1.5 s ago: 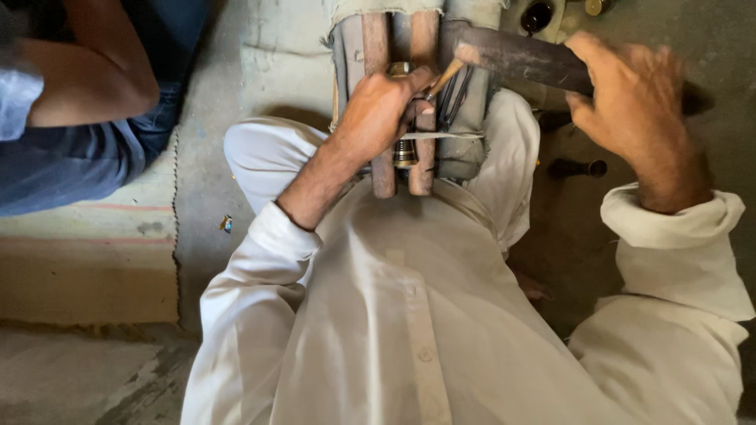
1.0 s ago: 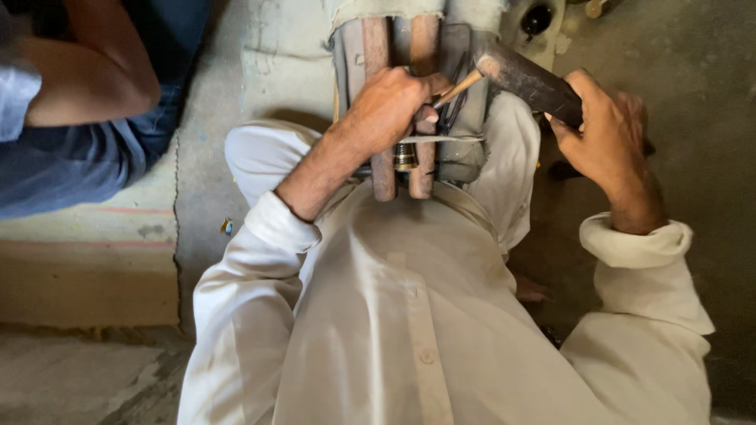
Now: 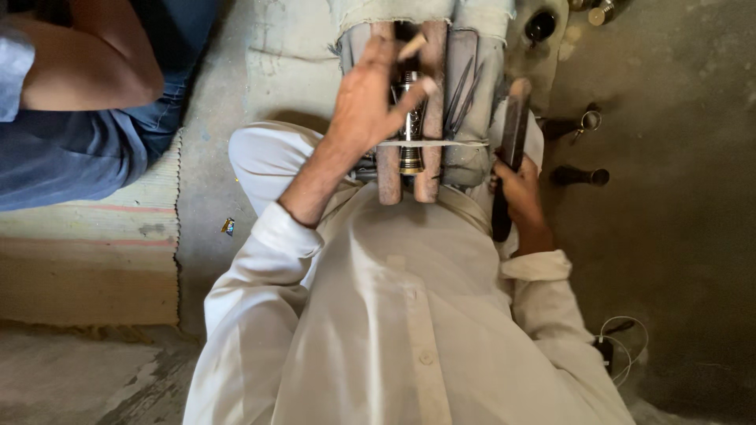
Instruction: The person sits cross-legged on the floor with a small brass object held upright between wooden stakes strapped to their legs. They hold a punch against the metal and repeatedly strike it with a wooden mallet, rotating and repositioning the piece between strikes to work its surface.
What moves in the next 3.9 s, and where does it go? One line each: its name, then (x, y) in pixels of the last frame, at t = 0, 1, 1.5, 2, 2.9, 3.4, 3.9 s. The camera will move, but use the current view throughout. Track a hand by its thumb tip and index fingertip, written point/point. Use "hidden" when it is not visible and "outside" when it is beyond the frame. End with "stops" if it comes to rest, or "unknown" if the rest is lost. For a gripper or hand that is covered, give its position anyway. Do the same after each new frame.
dark flat wooden mallet: (510, 159) (519, 146) (520, 147) (531, 132) (484, 29) (485, 4) (496, 4)
thin punch with tan handle: (404, 56) (354, 101) (381, 96) (393, 93) stops
left hand: (424, 85)/(403, 54) (378, 101)/(377, 89) (401, 108)/(397, 82) (412, 110)/(404, 81) (411, 106)/(395, 92) (411, 105)/(391, 104) (417, 108)/(396, 109)
right hand: (490, 143)/(494, 135) (490, 126)/(492, 125) (492, 130)/(493, 127) (508, 134)/(502, 111) (491, 44)/(472, 9) (498, 4)/outside (507, 18)/outside

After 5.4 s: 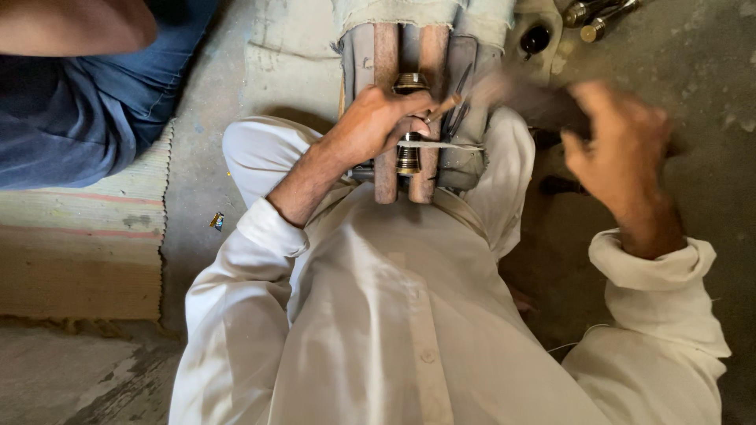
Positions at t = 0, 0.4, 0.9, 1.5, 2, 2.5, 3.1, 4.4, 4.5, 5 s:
dark flat wooden mallet: (573, 112) (572, 138) (553, 146) (508, 43) (546, 63) (539, 66) (574, 66) (573, 109) (546, 130) (532, 163)
thin punch with tan handle: (435, 113) (438, 127) (390, 86) (386, 102) (383, 110) (395, 107) (410, 103) (448, 105) (448, 112) (455, 130)
left hand: (413, 122)/(432, 104) (420, 130)/(442, 115) (407, 107)/(399, 85) (409, 123)/(393, 109) (401, 116)/(383, 109) (408, 127)/(394, 119) (411, 120)/(404, 100) (434, 121)/(445, 99) (436, 128)/(450, 102) (433, 138)/(451, 133)
right hand: (563, 116)/(581, 99) (564, 151)/(578, 123) (533, 159)/(553, 139) (523, 53)/(504, 42) (530, 64)/(527, 59) (552, 66)/(525, 51) (580, 72)/(559, 54) (545, 134)/(572, 113) (532, 145)/(556, 119) (514, 175)/(535, 157)

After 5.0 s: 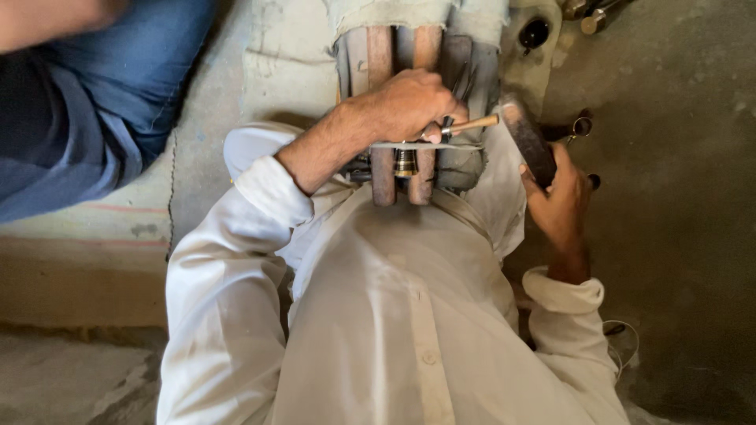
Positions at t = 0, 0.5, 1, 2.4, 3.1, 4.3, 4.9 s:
dark flat wooden mallet: (537, 157) (527, 170) (442, 87) (508, 137) (517, 78) (551, 107) (568, 135)
thin punch with tan handle: (458, 126) (452, 123) (364, 124) (379, 93) hidden (444, 99) (447, 123)
left hand: (436, 135)/(454, 129) (429, 127)/(452, 124) (372, 145)/(368, 125) (393, 111)/(383, 90) (413, 118)/(395, 111) (434, 118)/(444, 89) (436, 136)/(456, 110)
right hand: (520, 169)/(541, 151) (509, 181)/(527, 164) (416, 95)/(435, 66) (489, 146)/(482, 125) (511, 71)/(509, 57) (534, 117)/(557, 98) (532, 142)/(553, 133)

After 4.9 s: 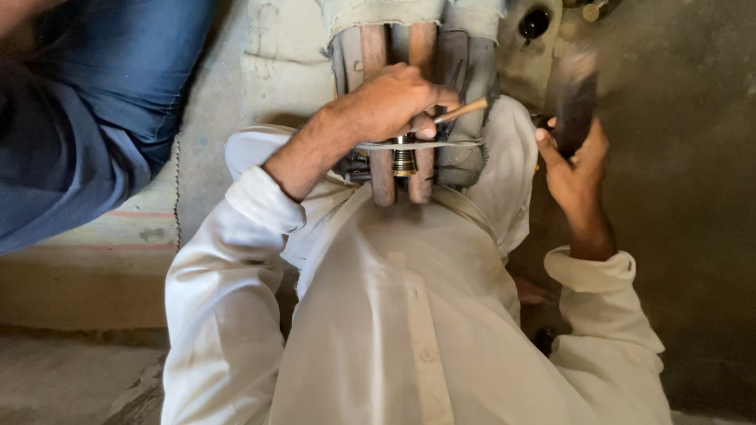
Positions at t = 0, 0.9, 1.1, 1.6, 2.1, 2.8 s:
dark flat wooden mallet: (573, 124) (539, 150) (530, 150) (554, 140) (544, 144) (544, 143)
thin punch with tan handle: (449, 116) (445, 112) (449, 109) (446, 113) (444, 97) (449, 118)
left hand: (439, 129)/(458, 103) (438, 128)/(449, 107) (437, 123)/(455, 96) (429, 122)/(446, 105) (439, 111)/(445, 90) (436, 128)/(450, 110)
right hand: (536, 132)/(557, 122) (520, 162)/(543, 144) (508, 157)/(526, 142) (539, 147)/(564, 117) (530, 157)/(544, 129) (535, 159)/(549, 131)

